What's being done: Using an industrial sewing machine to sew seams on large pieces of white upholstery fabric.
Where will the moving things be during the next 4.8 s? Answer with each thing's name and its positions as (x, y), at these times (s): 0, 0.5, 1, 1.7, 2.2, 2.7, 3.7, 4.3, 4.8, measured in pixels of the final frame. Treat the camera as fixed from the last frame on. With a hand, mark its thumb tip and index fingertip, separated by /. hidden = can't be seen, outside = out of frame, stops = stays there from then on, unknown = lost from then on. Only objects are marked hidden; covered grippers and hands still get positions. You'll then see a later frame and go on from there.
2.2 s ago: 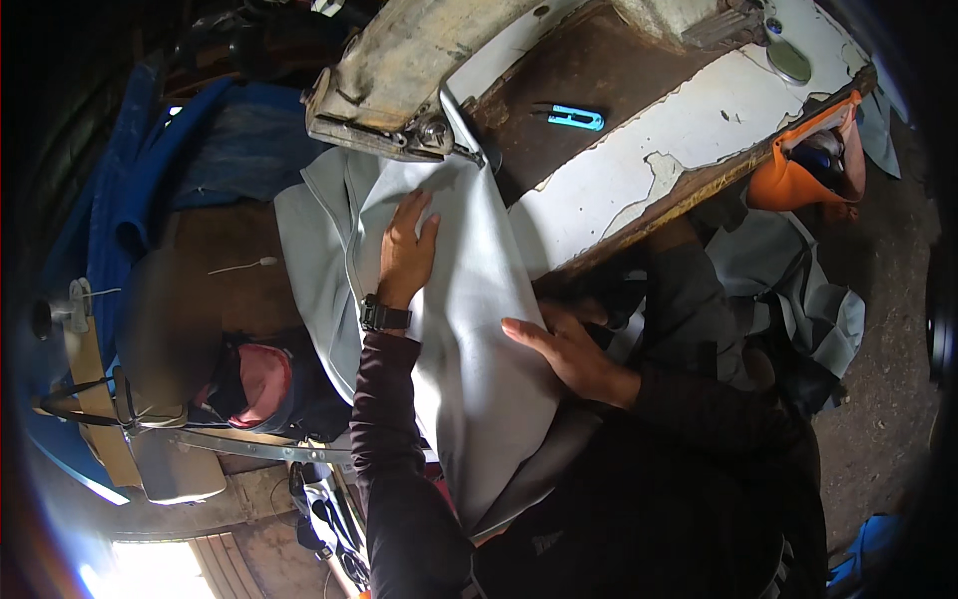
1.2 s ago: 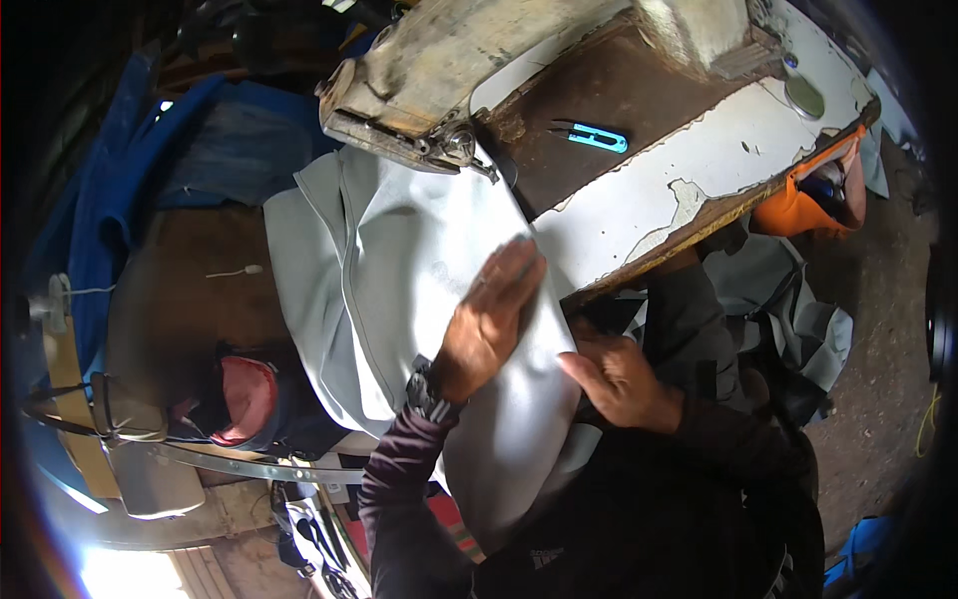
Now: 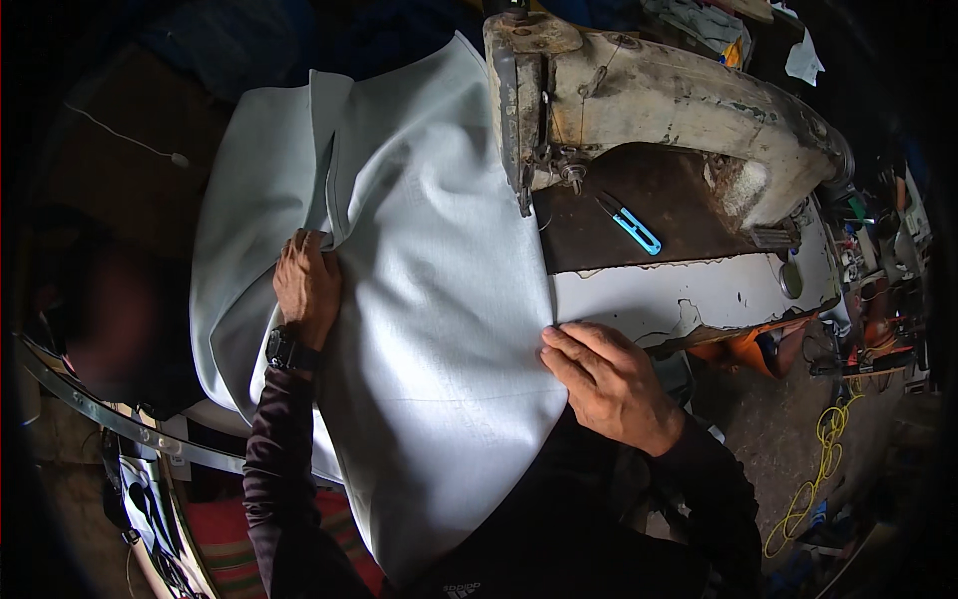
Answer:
large white upholstery fabric: (404, 285) (402, 279) (405, 280) (405, 271) (369, 297) (387, 271) (373, 309) (367, 370) (388, 404)
left hand: (324, 252)/(318, 235) (324, 239)/(320, 224) (326, 214)/(324, 200) (336, 176)/(333, 166) (252, 255)/(214, 249) (250, 208)/(240, 204) (344, 334)/(334, 292) (369, 497)/(327, 430) (306, 410)/(280, 362)
right hand: (564, 366)/(552, 349) (559, 352)/(549, 333) (560, 319)/(545, 294) (555, 271)/(539, 249) (560, 253)/(539, 237) (560, 262)/(542, 243) (452, 509)/(448, 516) (433, 507)/(419, 498) outside/(468, 593)

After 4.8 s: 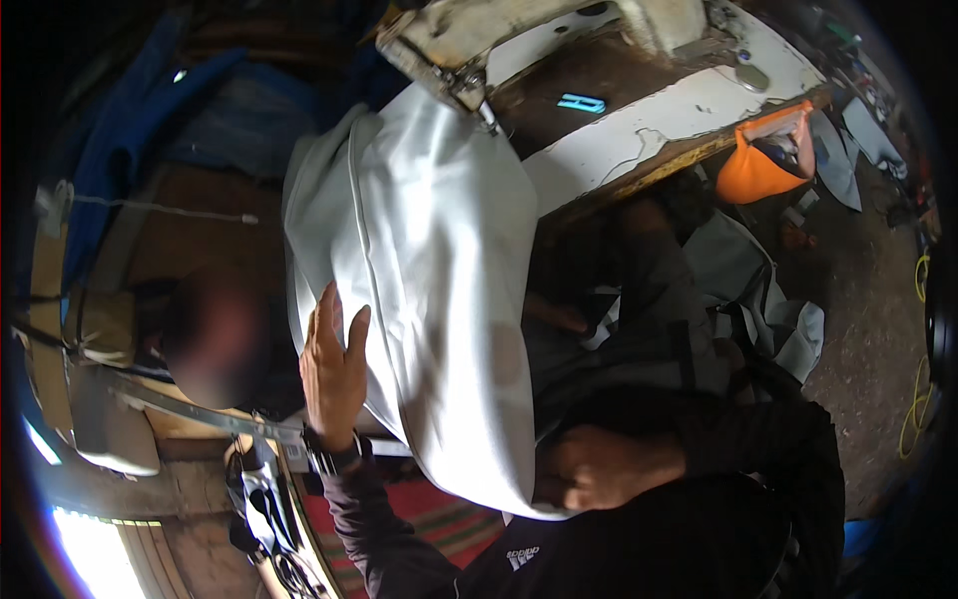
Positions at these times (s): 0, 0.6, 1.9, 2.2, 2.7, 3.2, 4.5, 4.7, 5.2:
large white upholstery fabric: (419, 285) (414, 252) (394, 211) (376, 270) (376, 260) (419, 259) (381, 201) (392, 211) (403, 222)
left hand: (368, 319)/(343, 285) (354, 278)/(332, 250) (438, 256)/(427, 252) (361, 207)/(340, 223) (437, 249)/(435, 252) (526, 344)/(553, 333) (320, 302)/(343, 301) (392, 289)/(393, 302) (473, 351)/(451, 344)
right hand: (550, 512)/(543, 493) (527, 384)/(542, 386) (473, 409)/(474, 404) (472, 374)/(464, 314) (488, 480)/(466, 451) (488, 553)/(496, 531) (476, 232)/(462, 220) (424, 276)/(409, 269) (490, 353)/(480, 337)

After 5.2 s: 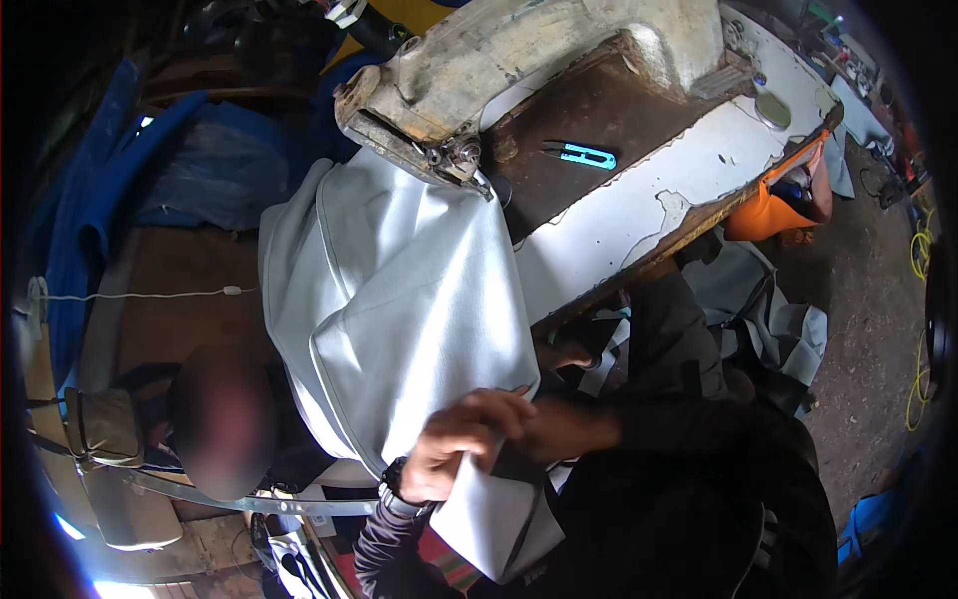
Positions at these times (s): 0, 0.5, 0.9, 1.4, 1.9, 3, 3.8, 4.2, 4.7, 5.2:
large white upholstery fabric: (401, 322) (399, 326) (399, 316) (393, 311) (400, 301) (402, 309) (396, 306) (399, 306) (395, 306) (391, 308)
left hand: (503, 476)/(478, 465) (503, 477)/(478, 476) (493, 281)/(505, 248) (505, 299)/(518, 270) (500, 291)/(517, 259) (488, 283)/(501, 232) (459, 268)/(488, 230) (454, 264)/(482, 229) (465, 261)/(486, 221) (469, 257)/(485, 217)
right hand: (509, 438)/(498, 424) (535, 303)/(508, 275) (556, 317)/(531, 287) (565, 312)/(544, 287) (566, 301)/(542, 276) (533, 268)/(520, 250) (534, 275)/(525, 251) (533, 278)/(524, 250) outside outside

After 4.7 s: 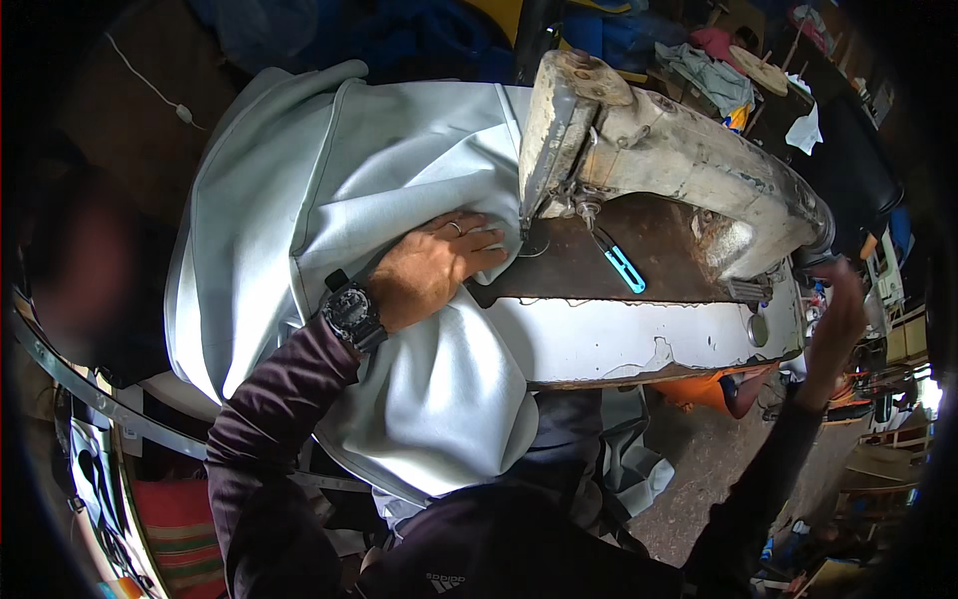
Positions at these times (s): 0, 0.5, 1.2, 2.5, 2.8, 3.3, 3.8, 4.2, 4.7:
large white upholstery fabric: (352, 262) (347, 262) (344, 260) (360, 262) (389, 303) (413, 299) (404, 279) (378, 283) (374, 269)
left hand: (453, 269)/(500, 249) (461, 269)/(503, 245) (477, 281)/(509, 254) (511, 290)/(508, 267) (503, 262)/(508, 255) (485, 416)/(508, 403) (496, 420)/(453, 411) (462, 325)/(503, 324) (477, 286)/(495, 250)
right hand: (838, 267)/(823, 270) (829, 195)/(823, 208) (847, 197)/(827, 190) (784, 314)/(777, 308) (478, 437)/(474, 402) (458, 501)/(458, 494) (522, 291)/(529, 273) (515, 308)/(514, 300) (543, 318)/(536, 306)

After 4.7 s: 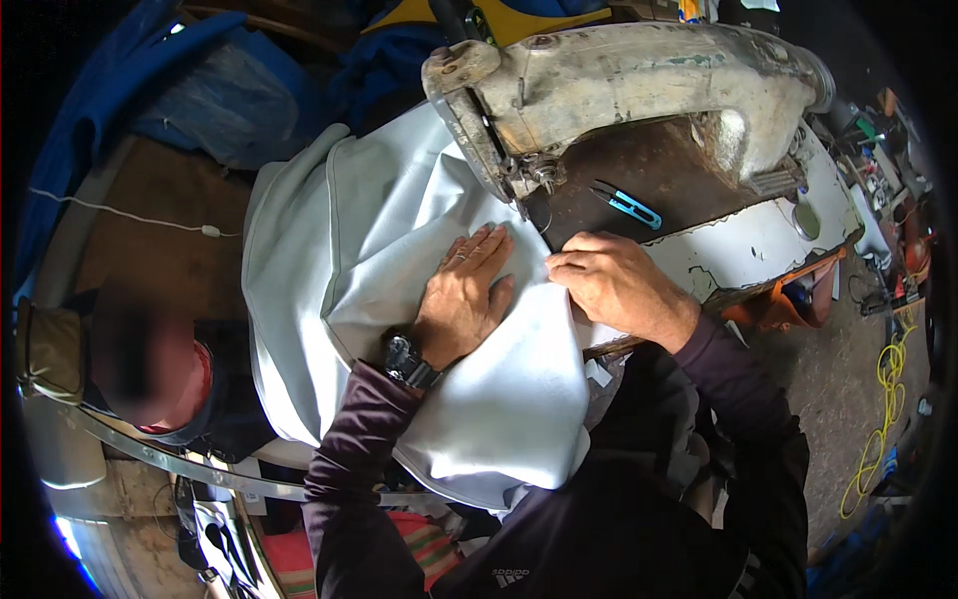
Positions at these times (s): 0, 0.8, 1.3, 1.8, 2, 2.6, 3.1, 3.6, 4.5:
large white upholstery fabric: (404, 299) (410, 304) (409, 295) (409, 278) (403, 273) (407, 294) (408, 313) (404, 324) (419, 355)
left hand: (503, 280)/(507, 242) (534, 277)/(523, 242) (518, 272)/(519, 234) (504, 262)/(516, 224) (501, 256)/(516, 221) (343, 316)/(301, 283) (336, 256)/(333, 246) (310, 281)/(305, 258) (334, 303)/(328, 277)
right hand: (573, 289)/(561, 280) (595, 272)/(571, 261) (581, 276)/(566, 264) (562, 279)/(554, 266) (561, 276)/(552, 259) (564, 258)/(550, 242) (550, 262)/(540, 247) (504, 447)/(507, 401) (524, 546)/(530, 534)

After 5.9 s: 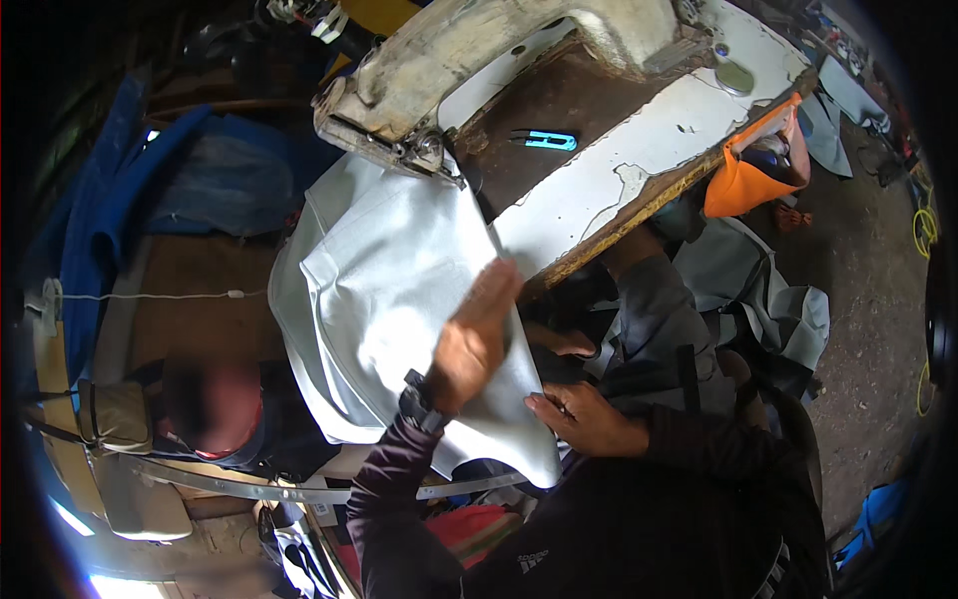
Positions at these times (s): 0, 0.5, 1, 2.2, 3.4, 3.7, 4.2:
large white upholstery fabric: (404, 307) (389, 304) (395, 305) (411, 279) (414, 284) (404, 289) (397, 301)
left hand: (496, 317)/(515, 275) (531, 390)/(537, 394) (379, 265)/(357, 237) (366, 276)/(351, 277) (357, 241)/(345, 238) (354, 237)/(340, 231) (513, 403)/(522, 362)
right hand: (529, 404)/(541, 412) (554, 363)/(550, 318) (534, 294)/(517, 278) (533, 262)/(510, 251) (507, 212)/(489, 205) (503, 201)/(482, 196) (539, 397)/(546, 365)

